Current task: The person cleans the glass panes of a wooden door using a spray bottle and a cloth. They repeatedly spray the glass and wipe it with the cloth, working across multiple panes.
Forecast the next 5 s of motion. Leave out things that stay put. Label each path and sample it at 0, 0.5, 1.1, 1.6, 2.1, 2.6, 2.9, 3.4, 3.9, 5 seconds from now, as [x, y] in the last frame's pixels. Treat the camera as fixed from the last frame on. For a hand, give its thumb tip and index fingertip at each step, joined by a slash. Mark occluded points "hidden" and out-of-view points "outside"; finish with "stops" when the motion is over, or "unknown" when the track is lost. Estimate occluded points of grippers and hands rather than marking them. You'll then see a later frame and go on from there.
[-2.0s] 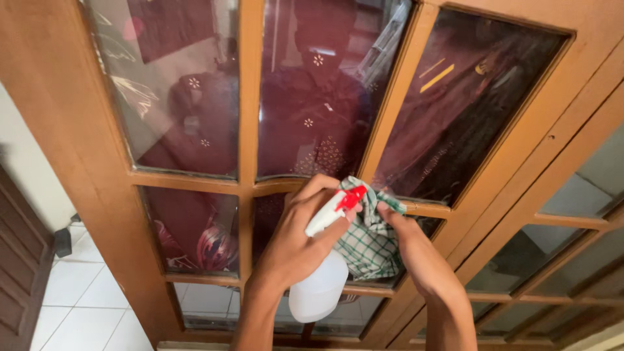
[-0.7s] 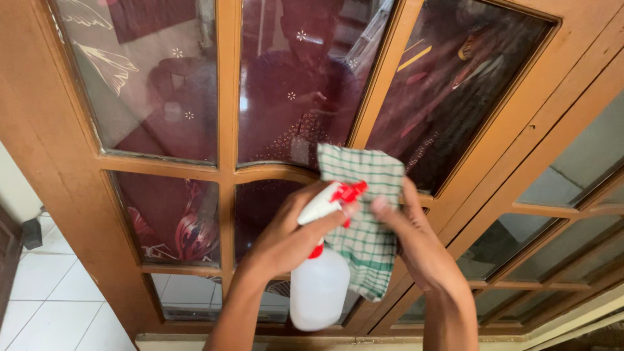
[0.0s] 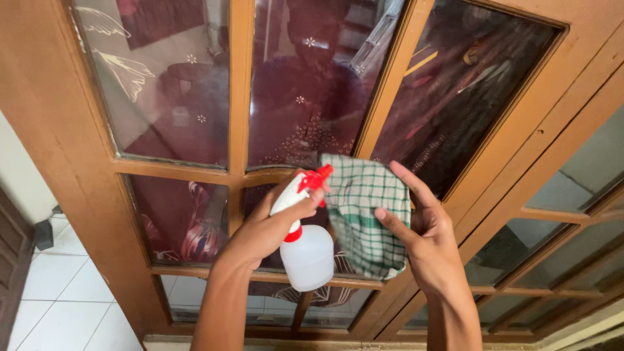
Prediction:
white spray bottle with red nozzle: [303, 239] [296, 232] [286, 249] [299, 273] [293, 203] [349, 231] [356, 252] [354, 256] [341, 247] [398, 230]
green and white checkered cloth: [367, 213] [347, 219] [363, 228] [351, 223] [285, 159] [288, 171] [299, 203] [297, 190] [295, 189] [338, 185]
left hand: [317, 190]/[318, 180] [315, 183]/[323, 173] [323, 212]/[319, 203] [329, 229]/[332, 218] [303, 197]/[286, 188] [288, 190]/[289, 174] [294, 222]/[309, 218] [312, 207]/[304, 178] [298, 185]/[307, 178] [332, 185]/[341, 172]
right hand: [376, 215]/[390, 168] [362, 214]/[380, 199] [370, 206]/[374, 206] [364, 203]/[375, 179] [251, 250]/[287, 188] [343, 219]/[345, 180] [366, 247]/[337, 183] [358, 257]/[335, 184] [344, 233]/[338, 169] [411, 204]/[406, 158]

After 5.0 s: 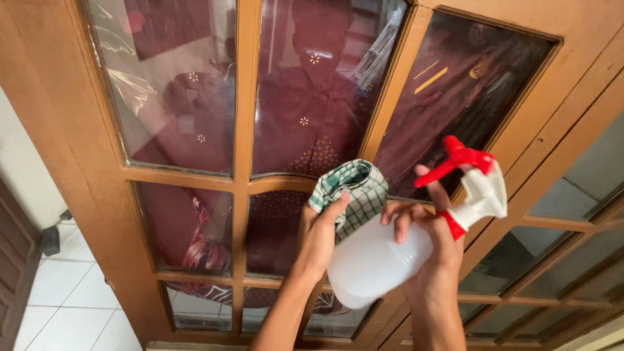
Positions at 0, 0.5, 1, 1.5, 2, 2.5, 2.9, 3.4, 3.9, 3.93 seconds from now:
white spray bottle with red nozzle: [411, 240] [387, 256] [462, 255] [502, 269] [510, 261] [516, 259] [527, 263] [536, 262] [522, 260] [519, 262]
green and white checkered cloth: [351, 195] [190, 167] [225, 166] [284, 170] [378, 193] [451, 42] [428, 157] [506, 91] [509, 69] [502, 71]
left hand: [345, 195]/[354, 182] [192, 172]/[185, 156] [227, 172]/[223, 158] [289, 176]/[275, 149] [375, 218]/[409, 186] [463, 82]/[519, 16] [410, 182]/[471, 163] [501, 124]/[569, 91] [482, 93]/[570, 67] [475, 95]/[562, 65]
right hand: [424, 215]/[418, 169] [375, 234]/[358, 204] [465, 217]/[457, 218] [504, 228]/[499, 224] [512, 223]/[499, 198] [527, 219]/[510, 195] [543, 223]/[525, 197] [550, 224]/[536, 198] [534, 222]/[523, 197] [531, 224]/[521, 197]

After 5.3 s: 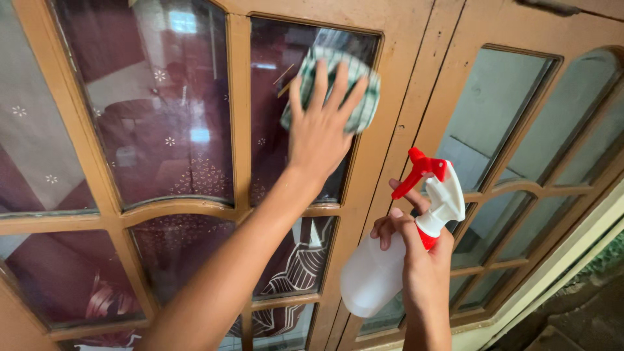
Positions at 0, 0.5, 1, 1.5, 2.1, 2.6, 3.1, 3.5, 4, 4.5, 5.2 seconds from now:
white spray bottle with red nozzle: [393, 248] [392, 251] [382, 252] [365, 254] [376, 249] [377, 250] [371, 250] [373, 254] [363, 255] [365, 257] [291, 263]
green and white checkered cloth: [333, 92] [317, 195] [337, 76] [280, 81] [264, 204] [326, 144] [329, 121] [302, 185] [292, 114] [278, 222] [233, 236]
left hand: [353, 131]/[363, 76] [310, 221]/[340, 199] [338, 112]/[368, 85] [293, 132]/[316, 74] [265, 233]/[291, 200] [315, 170]/[351, 149] [324, 152]/[361, 116] [295, 200]/[331, 184] [312, 159]/[310, 97] [278, 242]/[289, 206] [198, 217]/[235, 211]
right hand: [398, 212]/[393, 185] [391, 213]/[386, 187] [384, 217]/[380, 191] [359, 217]/[362, 189] [378, 214]/[372, 188] [375, 216]/[372, 190] [365, 214]/[365, 189] [368, 217]/[366, 191] [358, 222]/[354, 193] [365, 223]/[358, 195] [296, 247]/[275, 200]

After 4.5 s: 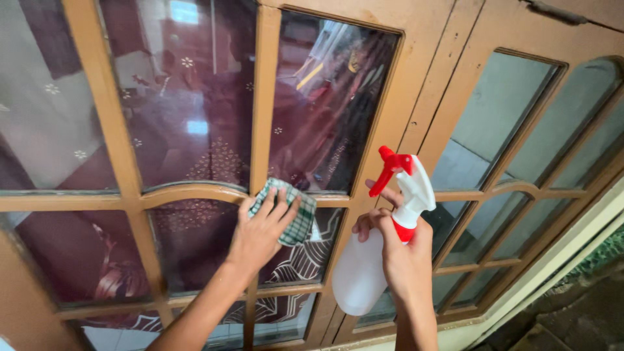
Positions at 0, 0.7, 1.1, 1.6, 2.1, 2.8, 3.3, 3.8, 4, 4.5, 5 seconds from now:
white spray bottle with red nozzle: [376, 246] [305, 251] [300, 256] [301, 261] [296, 265] [255, 255] [185, 260] [163, 246] [142, 230] [129, 267] [110, 267]
green and white checkered cloth: [285, 212] [244, 224] [248, 225] [246, 220] [245, 212] [245, 181] [239, 207] [224, 248] [208, 249] [317, 184] [201, 52]
left hand: [284, 231]/[296, 196] [211, 204]/[246, 199] [224, 218]/[234, 199] [226, 220]/[230, 204] [210, 204]/[215, 177] [231, 230]/[202, 170] [178, 206]/[171, 163] [202, 218]/[186, 170] [188, 204]/[154, 155] [73, 181]/[131, 195] [112, 201]/[108, 181]
right hand: [377, 213]/[370, 186] [310, 235]/[288, 189] [304, 243]/[299, 197] [307, 246]/[305, 206] [306, 250]/[290, 215] [244, 245]/[255, 198] [255, 235]/[245, 200] [249, 245]/[244, 196] [234, 235]/[231, 223] [328, 184]/[328, 172] [194, 108]/[157, 30]

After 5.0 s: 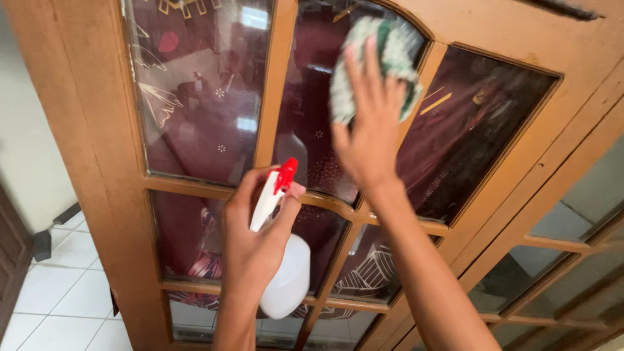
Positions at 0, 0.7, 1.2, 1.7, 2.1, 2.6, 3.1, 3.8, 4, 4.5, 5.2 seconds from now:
white spray bottle with red nozzle: [284, 246] [272, 221] [284, 217] [284, 219] [285, 223] [273, 223] [261, 224] [258, 226] [260, 229] [255, 234] [252, 233]
green and white checkered cloth: [375, 70] [379, 57] [383, 54] [375, 51] [393, 124] [378, 64] [360, 96] [353, 62] [323, 33] [392, 75] [312, 90]
left hand: [293, 190]/[288, 172] [268, 177]/[258, 153] [281, 179]/[275, 165] [282, 179]/[279, 161] [285, 179]/[282, 165] [271, 177]/[269, 167] [259, 176]/[258, 166] [256, 181]/[255, 167] [260, 184]/[257, 166] [258, 187]/[257, 172] [249, 193]/[244, 173]
right hand: [347, 116]/[350, 49] [333, 88]/[361, 29] [348, 94]/[365, 41] [342, 101]/[347, 37] [364, 159]/[374, 107] [344, 107]/[360, 47] [333, 136]/[342, 80] [330, 108]/[329, 57] [301, 93]/[305, 4] [349, 123]/[380, 50] [293, 144]/[286, 88]

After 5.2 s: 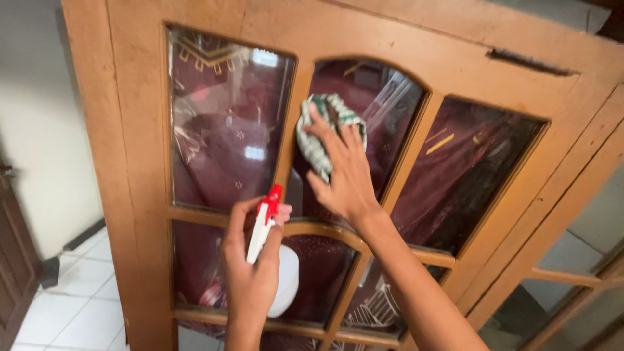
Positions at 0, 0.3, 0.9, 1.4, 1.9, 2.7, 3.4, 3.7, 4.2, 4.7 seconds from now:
white spray bottle with red nozzle: [279, 255] [284, 253] [285, 267] [283, 269] [285, 262] [301, 255] [333, 269] [356, 288] [309, 264] [301, 268]
green and white checkered cloth: [330, 135] [377, 133] [377, 103] [327, 144] [330, 121] [367, 163] [390, 250] [389, 277] [368, 260] [377, 265]
left hand: [277, 220]/[273, 203] [288, 214]/[281, 203] [298, 221]/[292, 210] [298, 220]/[290, 211] [293, 218]/[283, 207] [309, 212]/[298, 205] [376, 260]/[355, 226] [390, 270]/[376, 237] [327, 231]/[321, 211] [315, 227]/[305, 210]
right hand: [313, 178]/[309, 133] [351, 176]/[358, 130] [335, 138]/[364, 89] [313, 177]/[314, 125] [307, 158]/[317, 102] [343, 204]/[358, 148] [404, 246]/[380, 246] [396, 238]/[367, 250] [399, 272]/[396, 247] [441, 273]/[434, 244]

